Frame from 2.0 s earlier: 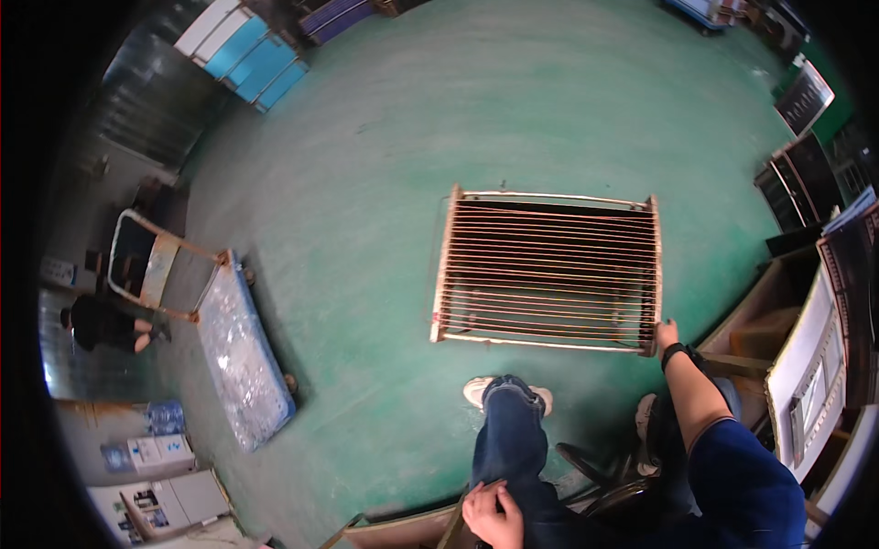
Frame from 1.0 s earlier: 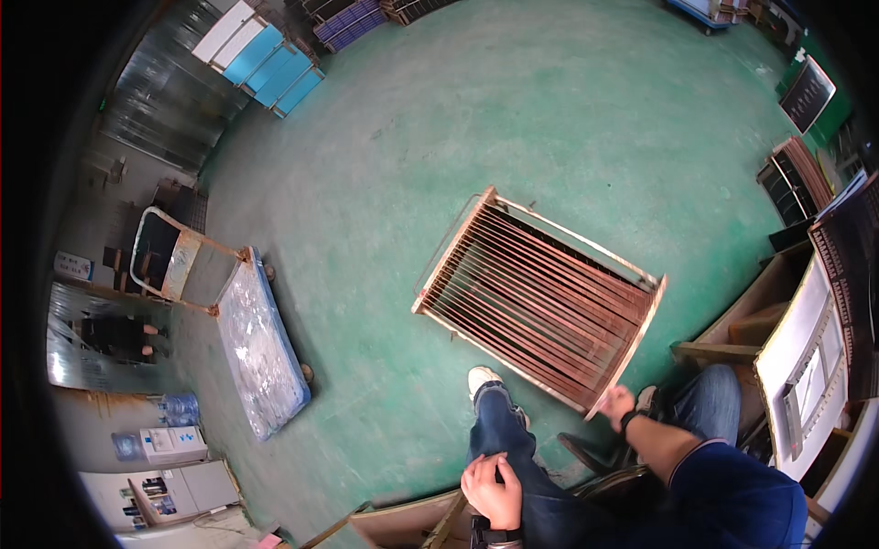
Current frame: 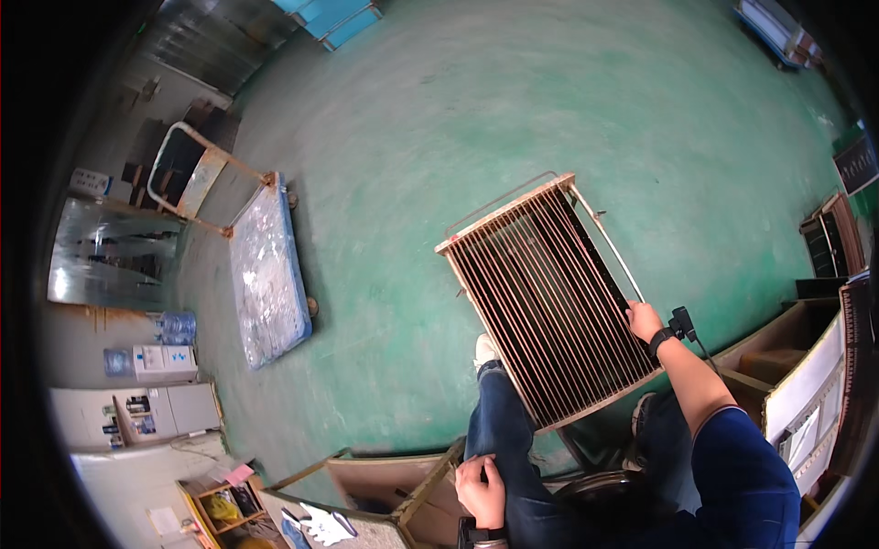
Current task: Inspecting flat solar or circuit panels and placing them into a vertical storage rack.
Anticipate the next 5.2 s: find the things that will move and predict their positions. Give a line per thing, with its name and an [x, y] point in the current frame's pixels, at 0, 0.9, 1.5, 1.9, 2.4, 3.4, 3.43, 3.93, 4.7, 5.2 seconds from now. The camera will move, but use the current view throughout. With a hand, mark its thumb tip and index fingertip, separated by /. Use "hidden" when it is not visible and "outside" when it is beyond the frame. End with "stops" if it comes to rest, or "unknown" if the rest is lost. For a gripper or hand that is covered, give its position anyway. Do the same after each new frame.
black copper-edged circuit panel: hidden [599, 390] [592, 435] [591, 446] [621, 480] [624, 455] [625, 455] [624, 455] [622, 451] [624, 446]
left hand: [487, 461]/[490, 459] [464, 539]/[460, 522] [412, 543]/[413, 528] outside/[409, 536] outside outside/[434, 547] stops
right hand: [628, 309]/[626, 303] [795, 386]/[792, 367] [816, 386]/[801, 361] [811, 418]/[800, 393] [824, 398]/[824, 378] [830, 380]/[815, 381] [829, 378]/[815, 378] [834, 391]/[814, 380] [826, 385]/[805, 355] [826, 380]/[803, 352]

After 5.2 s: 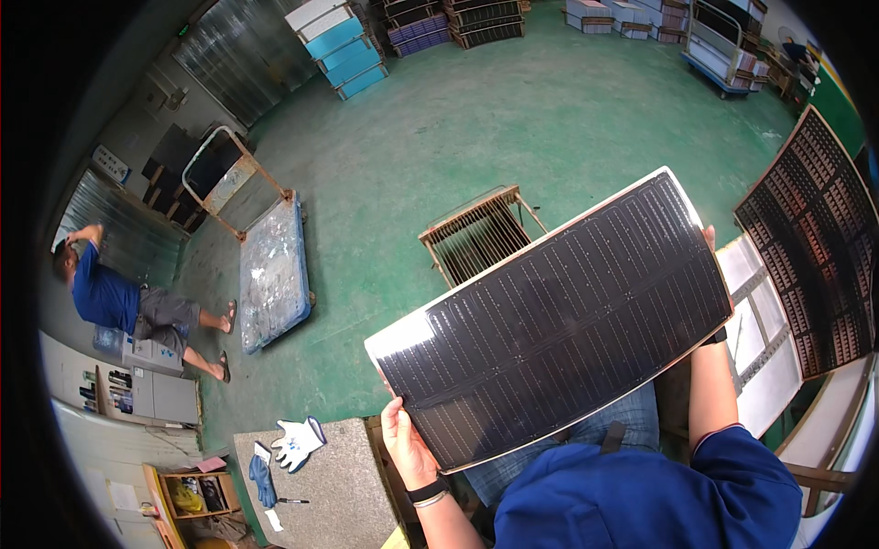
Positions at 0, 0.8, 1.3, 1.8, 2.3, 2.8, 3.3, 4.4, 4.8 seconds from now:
black copper-edged circuit panel: [554, 324] [601, 219] [559, 214] [549, 230] [546, 228] [540, 253] [543, 247] hidden hidden
black copper-edged circuit panel: hidden hidden hidden hidden hidden hidden [538, 257] [514, 286] [541, 321]
left hand: [402, 413]/[398, 400] [528, 367]/[530, 360] [468, 373]/[473, 366] [472, 374]/[479, 369] [471, 377]/[479, 370] [471, 379]/[479, 374] [476, 377]/[484, 370] [414, 405]/[421, 386] [399, 402]/[406, 388]
right hand: [709, 235]/[679, 226] [633, 285]/[631, 265] [592, 242]/[591, 230] [579, 247]/[575, 218] [576, 246]/[569, 217] [569, 285]/[559, 266] [575, 302]/[573, 297] [670, 230]/[653, 218] [718, 261]/[704, 246]

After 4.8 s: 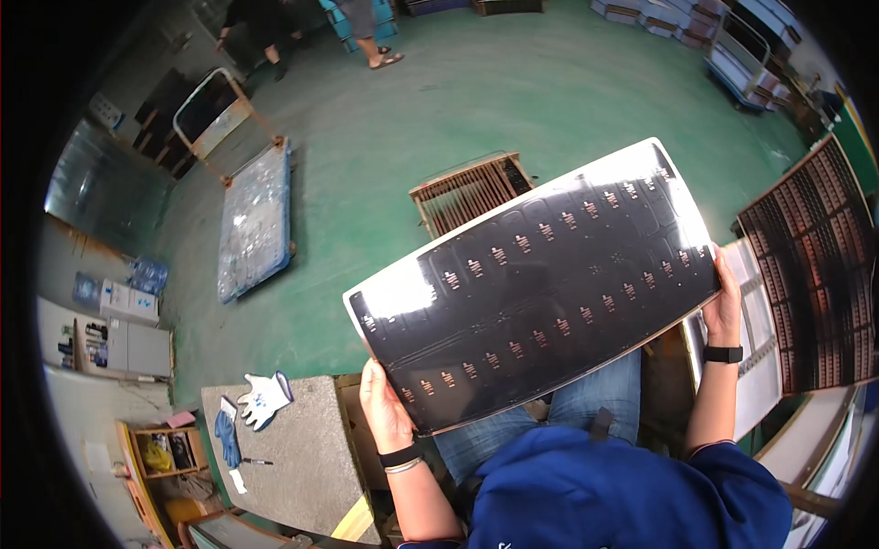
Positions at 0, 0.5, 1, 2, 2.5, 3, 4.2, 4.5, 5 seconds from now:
black copper-edged circuit panel: [536, 291] [548, 304] [558, 327] [574, 317] [559, 311] [555, 301] [598, 165] [552, 179] [546, 197]
left hand: [374, 363]/[382, 348] [363, 376]/[358, 361] [387, 384]/[379, 363] [381, 374]/[386, 361] [367, 371]/[365, 355] [389, 368]/[375, 355] [547, 326]/[556, 302] [540, 378]/[601, 339] [475, 322]/[495, 315]
right hand: [721, 259]/[708, 242] [731, 261]/[727, 249] [724, 255]/[705, 241] [707, 263]/[705, 237] [703, 251]/[685, 236] [726, 271]/[723, 259] [641, 228]/[642, 210] [589, 223]/[590, 206] [583, 227]/[580, 198]

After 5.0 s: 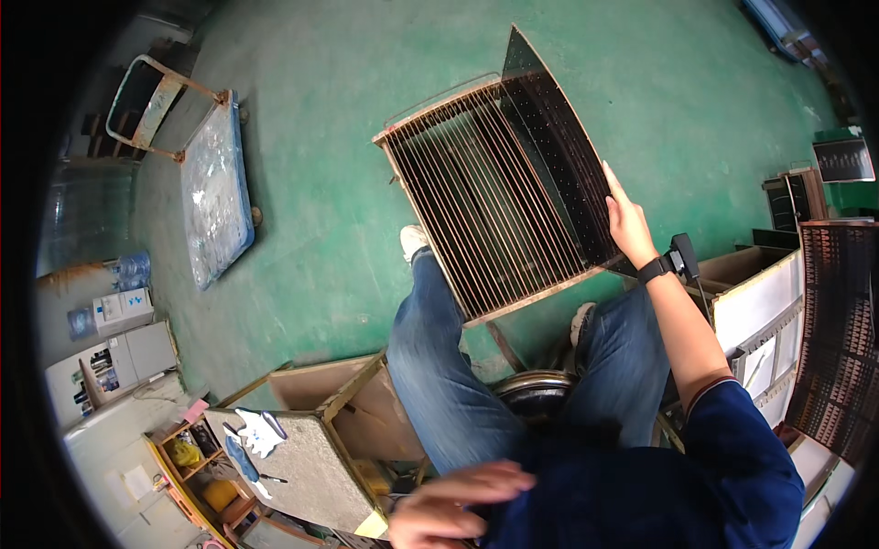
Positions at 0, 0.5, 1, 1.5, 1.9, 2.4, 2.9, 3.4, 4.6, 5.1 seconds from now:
black copper-edged circuit panel: [560, 151] [549, 152] [541, 158] [534, 152] [534, 152] hidden hidden hidden hidden hidden
black copper-edged circuit panel: hidden hidden hidden hidden hidden [588, 133] [501, 262] [499, 359] [574, 396] [585, 380]
left hand: outside/[478, 528] [226, 532]/[217, 526] [424, 348]/[423, 334] [427, 341]/[427, 332] [428, 339]/[429, 331] [437, 335]/[438, 326] [414, 413]/[406, 381] [335, 439]/[334, 419] [358, 435]/[346, 409] [361, 424]/[351, 399]
right hand: [612, 199]/[611, 161] [590, 198]/[584, 161] [591, 209]/[578, 172] [564, 225]/[562, 206] [565, 221]/[563, 215] [683, 210]/[663, 204] [744, 269]/[725, 228] [767, 300]/[753, 265] [790, 288]/[770, 258] [781, 291]/[758, 252]

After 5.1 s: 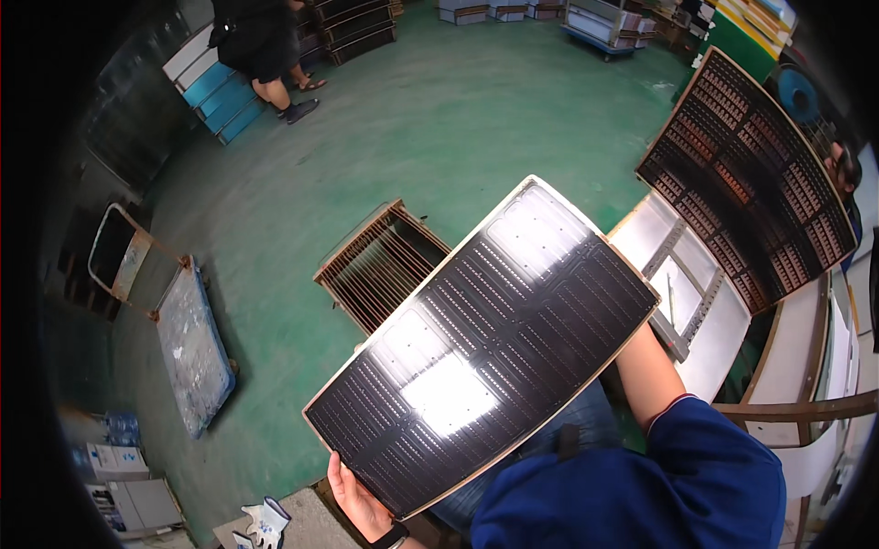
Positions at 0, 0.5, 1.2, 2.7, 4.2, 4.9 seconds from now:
black copper-edged circuit panel: [481, 350] [427, 293] [430, 208] [427, 240] hidden hidden
black copper-edged circuit panel: hidden hidden hidden hidden [433, 255] [406, 337]
left hand: [345, 468]/[334, 452] [354, 449]/[339, 441] [382, 432]/[385, 424] [388, 437]/[394, 429] [395, 430]/[399, 420] [361, 419]/[366, 399]
right hand: [605, 213]/[567, 205] [519, 328]/[467, 330] [484, 245]/[481, 230] [475, 259]/[465, 240] [463, 263]/[466, 264] [492, 297]/[476, 301]

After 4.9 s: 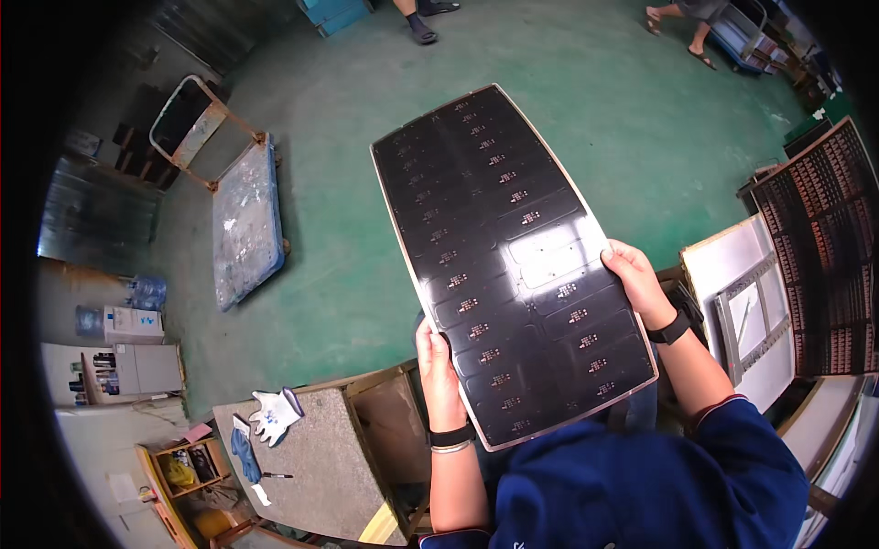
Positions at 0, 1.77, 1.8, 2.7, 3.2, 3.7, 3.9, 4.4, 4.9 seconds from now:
black copper-edged circuit panel: [508, 261] [580, 347] [585, 342] [585, 296] [580, 286] [590, 169] [575, 128] [542, 169] [530, 184]
left hand: [431, 333]/[440, 313] [362, 417]/[351, 412] [369, 420]/[357, 414] [381, 397]/[374, 371] [395, 383]/[393, 357] [524, 355]/[527, 342] [455, 349]/[457, 339] [438, 347]/[440, 340] [438, 349]/[441, 342]
right hand: [605, 252]/[586, 250] [743, 222]/[738, 208] [748, 221]/[742, 203] [748, 219]/[727, 190] [710, 253]/[689, 227] [642, 239]/[637, 217] [622, 206]/[626, 189] [584, 204]/[582, 173] [561, 209]/[553, 181]

